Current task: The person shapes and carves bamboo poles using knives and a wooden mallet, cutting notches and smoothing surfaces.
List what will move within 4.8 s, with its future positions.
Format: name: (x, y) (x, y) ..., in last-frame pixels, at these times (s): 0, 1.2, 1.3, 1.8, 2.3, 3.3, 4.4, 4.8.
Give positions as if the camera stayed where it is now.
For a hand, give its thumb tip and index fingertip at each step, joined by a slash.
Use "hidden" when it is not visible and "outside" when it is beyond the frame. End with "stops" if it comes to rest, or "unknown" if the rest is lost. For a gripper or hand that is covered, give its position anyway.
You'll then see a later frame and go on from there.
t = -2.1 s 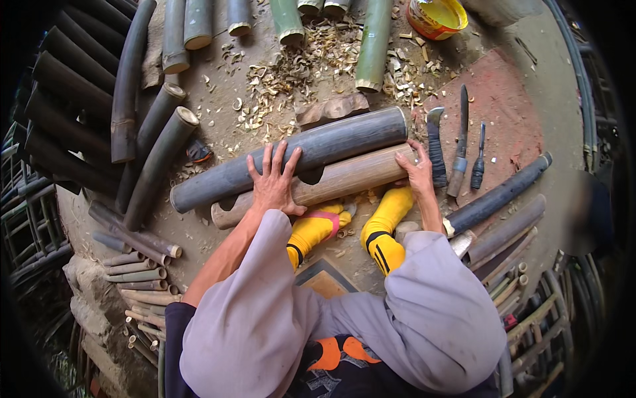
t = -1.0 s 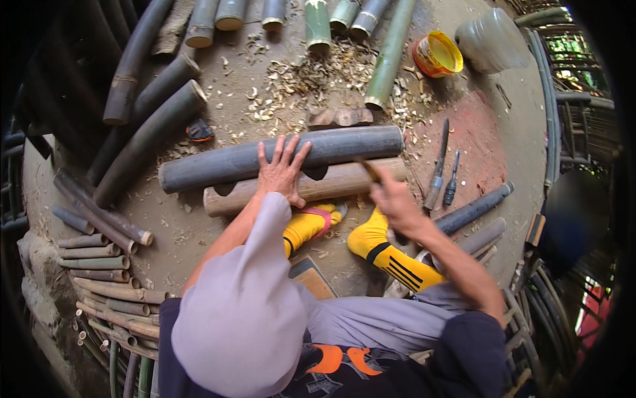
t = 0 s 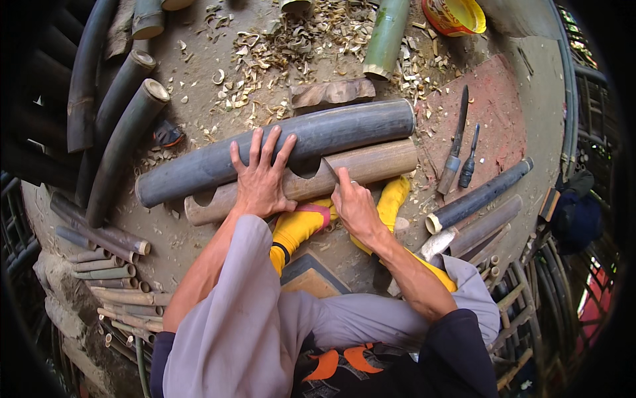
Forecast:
hooked knife with dark wrapped handle: (338, 181) (336, 183) (339, 183) (336, 145) (340, 146) (209, 209) (207, 179) (204, 172)
thick blue-grey bamboo tube: (278, 147) (283, 151) (280, 156) (239, 171) (218, 180) (194, 182) (210, 173) (208, 171)
left hand: (290, 209)/(290, 138) (291, 204)/(290, 136) (291, 204)/(291, 134) (287, 197)/(282, 134) (213, 218)/(182, 164) (212, 217)/(182, 168) (194, 187)/(188, 150) (194, 187)/(188, 151)
right hand: (336, 190)/(337, 170) (331, 188)/(339, 182) (333, 189)/(341, 177) (330, 171)/(339, 131) (334, 166)/(339, 132) (219, 214)/(219, 205) (222, 181)/(223, 168) (220, 173)/(223, 160)

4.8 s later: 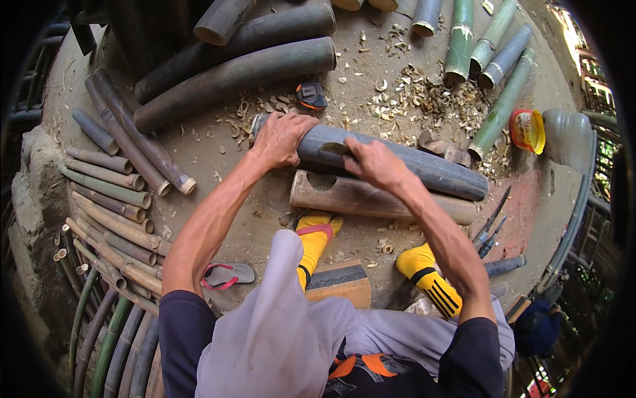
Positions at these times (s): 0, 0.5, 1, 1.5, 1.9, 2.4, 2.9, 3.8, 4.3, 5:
hooked knife with dark wrapped handle: (344, 151) (466, 166) (451, 192) (448, 192) (448, 191) (525, 170) (482, 195) (485, 198) stops
brown bamboo tube with two holes: (383, 202) (383, 202) (383, 202) (383, 202) (383, 202) (383, 202) (383, 202) (394, 184) (535, 191) (511, 120)
thick blue-grey bamboo tube: (376, 156) (388, 160) (413, 167) (420, 167) (419, 167) (420, 167) (436, 177) stops
left hand: (296, 156)/(316, 122) (354, 171)/(368, 132) (385, 181)/(406, 145) (383, 182)/(407, 146) (382, 182)/(407, 145) (379, 182)/(404, 146) (371, 207)/(382, 198) (344, 164)/(327, 136) (376, 195)/(377, 175) (351, 198)/(349, 181)
right hand: (347, 160)/(354, 151) (460, 172)/(467, 167) (449, 198)/(455, 193) (447, 198)/(454, 192) (448, 198)/(455, 191) (532, 155)/(534, 151) (473, 189)/(491, 186) (424, 227)/(443, 193) (507, 201)/(504, 202) (508, 129)/(523, 138)

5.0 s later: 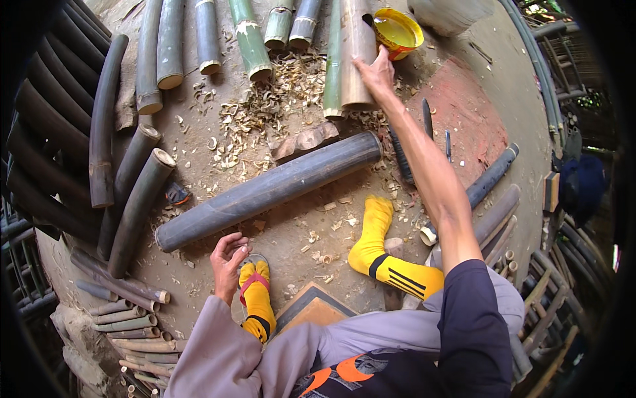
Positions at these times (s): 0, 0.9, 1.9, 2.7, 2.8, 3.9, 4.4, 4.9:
brown bamboo tube with two holes: (358, 45) (356, 30) stops
blue-grey bamboo pole with pale ring: (306, 20) (306, 20) (285, 19) (209, 25) stops
short pale green bamboo pole: (280, 21) (280, 21) (280, 21) (278, 7) (282, 6) (271, 16) (255, 19) (252, 13)
green bamboo pole with scraped white node: (248, 37) (248, 37) (248, 37) (248, 37) (248, 37) (248, 37) (237, 35) (229, 24)
left hand: (244, 248)/(239, 235) (237, 259)/(232, 249) (235, 269)/(231, 261) (236, 272)/(232, 265) (237, 272)/(234, 266) (241, 277)/(238, 271) stops
right hand: (352, 59)/(383, 46) (311, 50)/(308, 29) (270, 59)/(290, 43) (269, 39)/(287, 27) (274, 41)/(299, 29) (268, 55)/(297, 36) (239, 105)/(244, 58) (232, 70)/(228, 38)

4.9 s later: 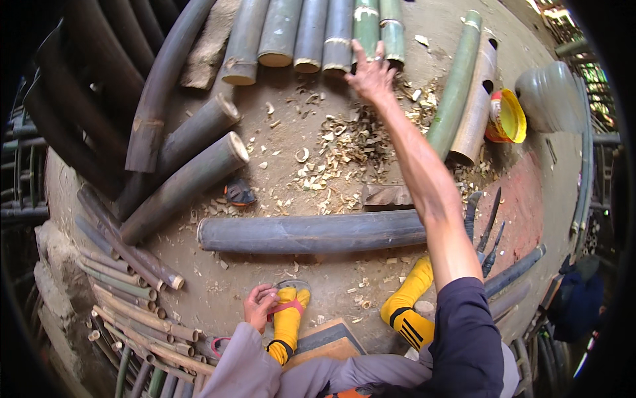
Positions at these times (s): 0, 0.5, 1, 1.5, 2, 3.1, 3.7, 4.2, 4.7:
thick blue-grey bamboo tube: (318, 234) (327, 225) (305, 243) (360, 198) (380, 207) (380, 224) stops
short pale green bamboo pole: (392, 28) (402, 18) stops
green bamboo pole with scraped white node: (366, 27) (376, 14) stops
long green bamboo pole: (456, 87) (456, 87) (456, 87) (456, 87) (456, 87) (456, 87) (476, 115) (552, 237) (516, 272)
notched wooden support block: (392, 196) (392, 196) (392, 196) (392, 196) (392, 196) (368, 184) stops
left hand: (274, 293)/(270, 285) (273, 282)/(272, 273) (239, 249)/(240, 231) (297, 248)/(296, 231) (323, 255)/(319, 237) (337, 195)/(345, 169) stops
right hand: (346, 76)/(356, 40) (347, 230)/(340, 191) (330, 287)/(331, 240) (350, 253)/(393, 224) (360, 254)/(406, 234) (409, 196)/(438, 186) (457, 153)/(450, 153) (495, 325)/(500, 306) (487, 287)/(486, 287)

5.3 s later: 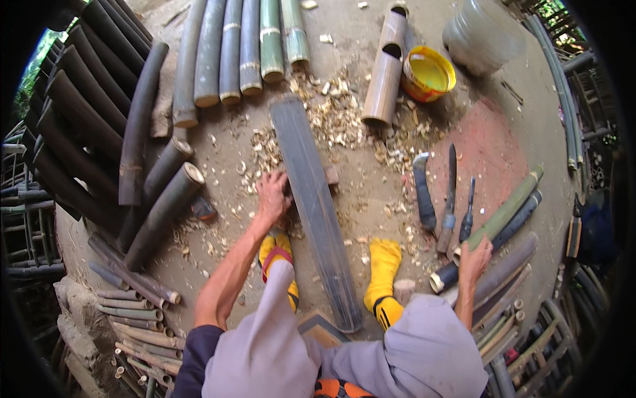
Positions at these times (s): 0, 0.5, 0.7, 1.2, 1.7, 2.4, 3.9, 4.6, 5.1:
thick blue-grey bamboo tube: (314, 207) (338, 202) (347, 208) (344, 210) (342, 199) stops
long black bamboo pole: (496, 239) (496, 239) (496, 239) (496, 239) (496, 239) (495, 243) (548, 179) (211, 41) (183, 63)
notched wooden support block: (309, 181) (333, 174) (338, 168) stops
left hand: (290, 197)/(289, 174) (311, 187)/(313, 164) (318, 182)/(320, 159) (316, 183)/(308, 159) (298, 212)/(291, 195) (286, 221)/(280, 208) (286, 135)/(277, 106) (278, 106)/(242, 64) (258, 138)/(242, 113)
right hand: (463, 243)/(483, 236) (333, 246)/(355, 210) (343, 255)/(361, 221) (348, 253)/(360, 224) (432, 199)/(440, 189) (473, 246)/(485, 245) (518, 329)/(547, 301) (482, 298)/(490, 284) (409, 350)/(414, 343)

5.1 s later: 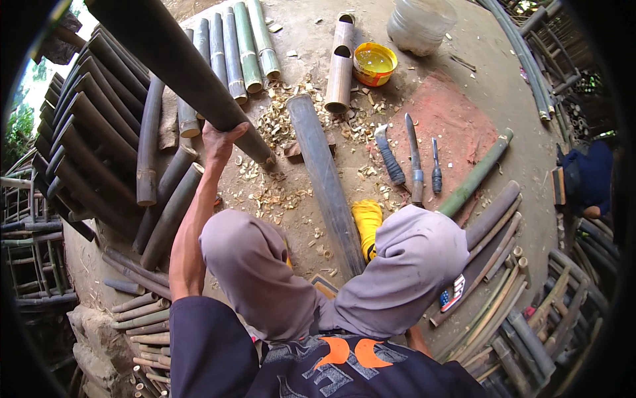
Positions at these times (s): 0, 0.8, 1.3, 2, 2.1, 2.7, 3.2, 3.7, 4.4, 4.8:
long black bamboo pole: (194, 80) (187, 38) (177, 40) (204, 126) (214, 131) (263, 160) (261, 163) (260, 157) (264, 148) (252, 40)
long straight knife with wooden handle: (414, 160) (414, 160) (414, 160) (416, 161) (416, 161) (353, 134) (330, 124) (343, 120) (386, 141) (395, 153)
left hand: (246, 127)/(233, 113) (238, 117)/(229, 104) (237, 124)/(228, 111) (234, 112)/(202, 98) (250, 111)/(209, 99) (303, 146)/(251, 105) (302, 139)/(245, 102) (303, 137)/(258, 99) (307, 135)/(261, 100) (306, 125)/(269, 99)
right hand: (416, 310)/(419, 304) (397, 294)/(402, 289) (387, 275)/(393, 271) (415, 183)/(429, 163) (414, 187)/(429, 166) (350, 171)/(355, 160) (326, 163)/(329, 150) (361, 143)/(367, 137) (408, 137)/(405, 135) (419, 165)/(418, 158)

